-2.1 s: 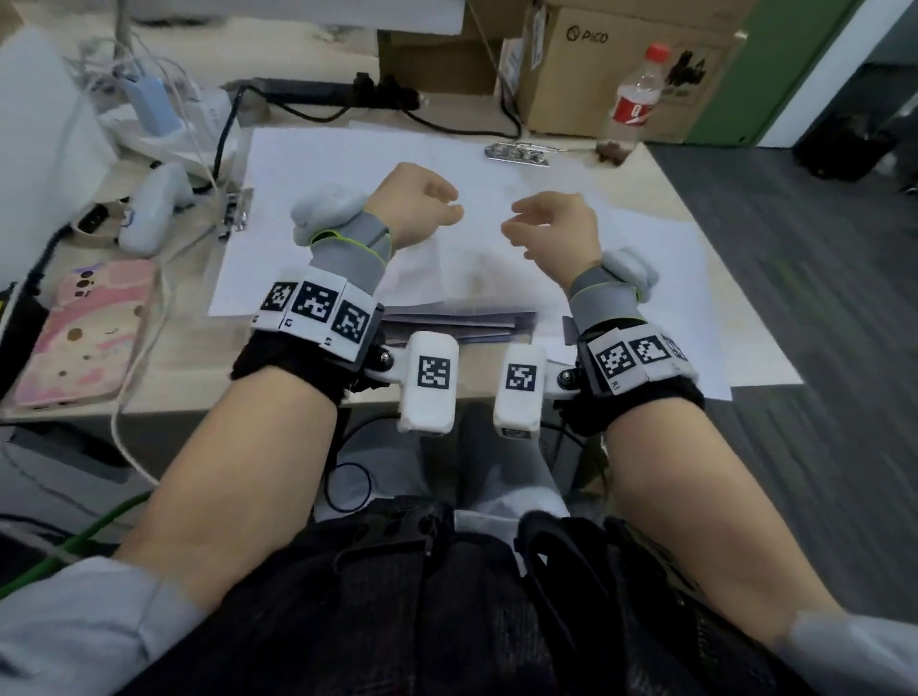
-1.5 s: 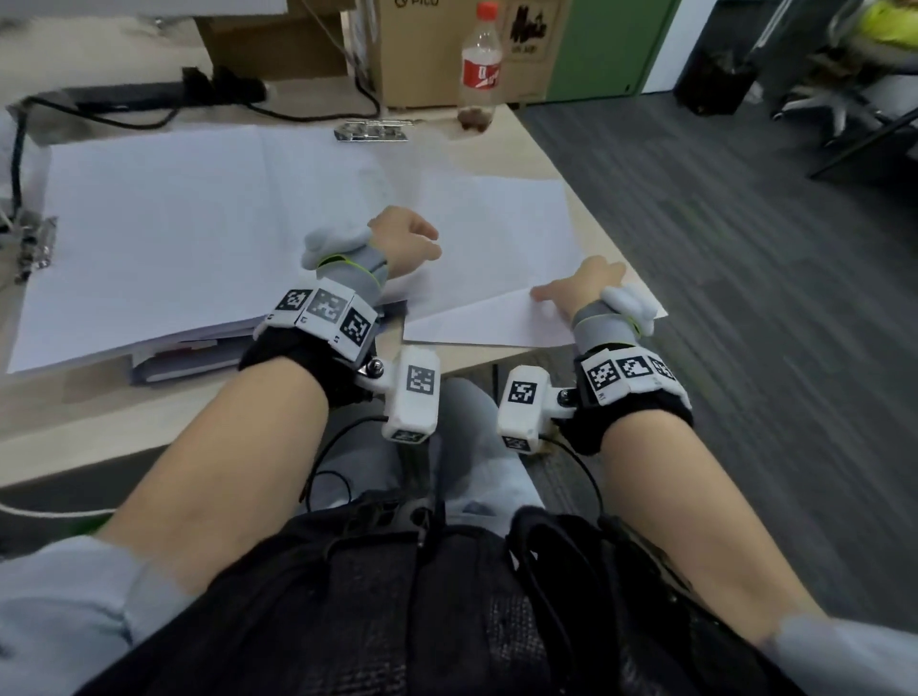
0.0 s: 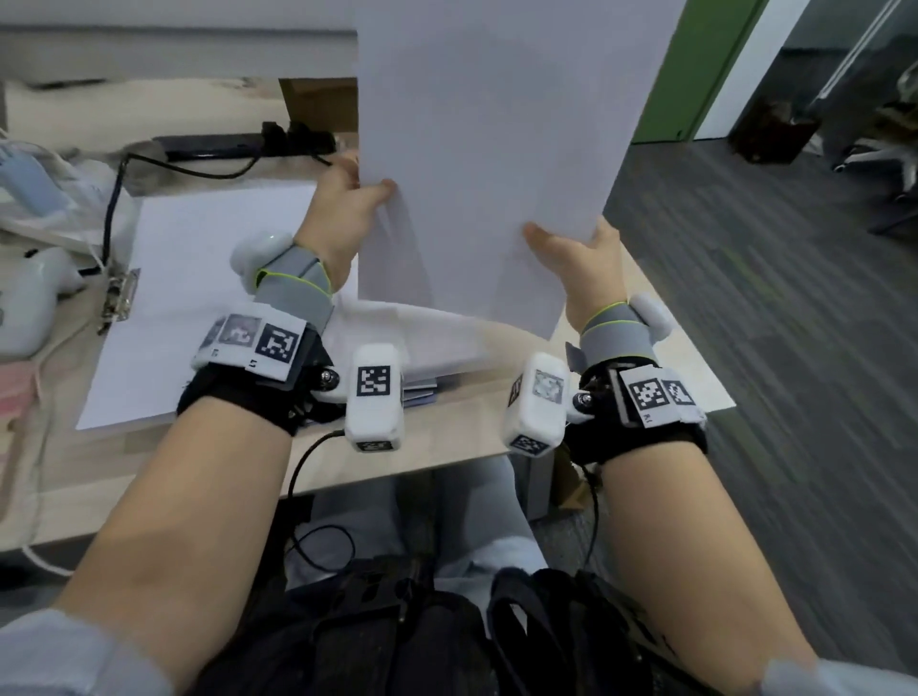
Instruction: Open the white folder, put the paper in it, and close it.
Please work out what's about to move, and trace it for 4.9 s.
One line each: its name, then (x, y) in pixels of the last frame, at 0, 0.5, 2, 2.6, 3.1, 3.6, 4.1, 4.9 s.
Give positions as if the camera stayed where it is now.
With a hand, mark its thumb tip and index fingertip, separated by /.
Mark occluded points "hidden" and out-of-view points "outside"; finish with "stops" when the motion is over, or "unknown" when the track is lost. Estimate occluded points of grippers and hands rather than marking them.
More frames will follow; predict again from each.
white sheet of paper: (491, 151) (461, 220) (447, 272) (445, 274) (449, 274) (449, 270) (442, 271) (457, 281)
left hand: (391, 188)/(398, 164) (363, 212)/(376, 191) (370, 266)/(382, 254) (376, 267)/(378, 260) (381, 264)/(378, 252) (383, 269)/(375, 239) (401, 267)/(412, 212) (409, 270)/(415, 216)
right hand: (527, 231)/(537, 209) (498, 248)/(520, 247) (531, 269)/(526, 250) (525, 270)/(528, 268) (537, 270)/(532, 281) (501, 250)/(508, 247) (447, 215)/(469, 210) (397, 182)/(404, 184)

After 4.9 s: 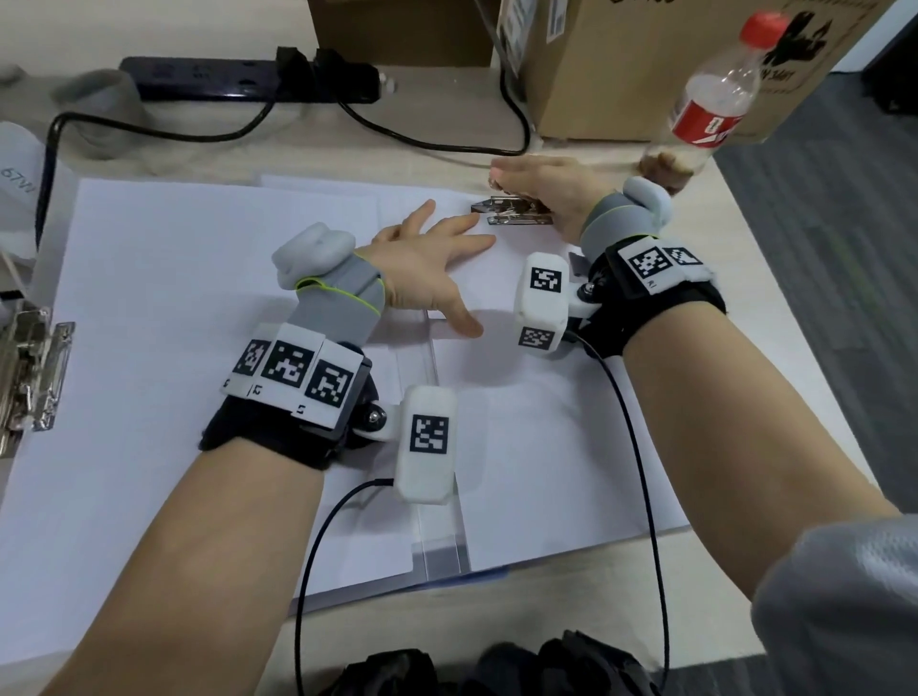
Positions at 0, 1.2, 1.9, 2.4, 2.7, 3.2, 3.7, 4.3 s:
white sheet of paper: (552, 366) (535, 344) (574, 382) stops
translucent white folder with metal clips: (409, 344) (409, 344) (409, 344) (383, 353) (326, 371) (495, 300) (635, 278) (576, 297)
left hand: (480, 332)/(494, 235) (487, 322)/(482, 283) (221, 395)/(183, 326) outside outside (368, 487)/(434, 375) (496, 422)/(485, 424) (478, 392)/(468, 397)
right hand: (472, 179)/(480, 175) (518, 221)/(525, 197) (334, 409)/(334, 361) (230, 499)/(314, 435) (159, 580)/(256, 392) (499, 411)/(409, 356) (685, 406)/(644, 377) (638, 421)/(628, 430)

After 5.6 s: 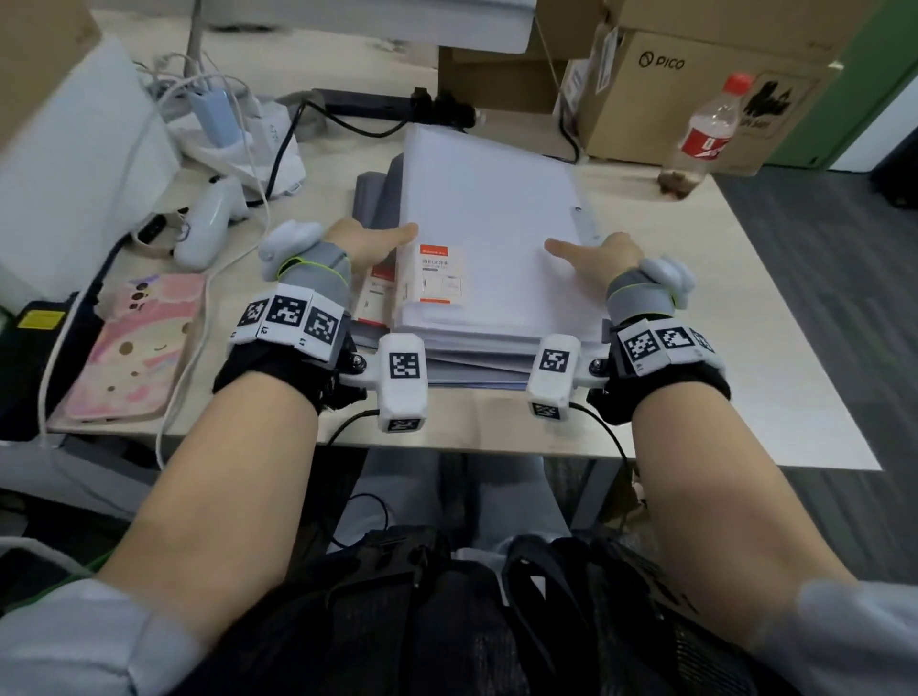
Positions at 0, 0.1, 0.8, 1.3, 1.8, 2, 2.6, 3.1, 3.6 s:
translucent white folder with metal clips: (495, 237) (493, 230) (487, 220) (528, 90) (520, 132) (518, 136) (518, 131) (512, 121) (480, 217)
stack of gray and white folders: (459, 344) (462, 336) (465, 332) outside (496, 309) (494, 314) (482, 305) (476, 304) (465, 356)
left hand: (412, 217)/(356, 238) (430, 204)/(363, 234) (433, 208)/(420, 223) (451, 138)/(394, 64) (443, 120)/(408, 90) (449, 124)/(416, 95) (431, 217)/(405, 156) (426, 202)/(404, 169) (422, 199)/(410, 226)
right hand: (552, 239)/(589, 263) (550, 234)/(593, 258) (545, 217)/(582, 256) (596, 121)/(646, 138) (608, 153)/(634, 135) (600, 169)/(619, 148) (576, 211)/(591, 191) (574, 199)/(594, 184) (534, 206)/(562, 237)

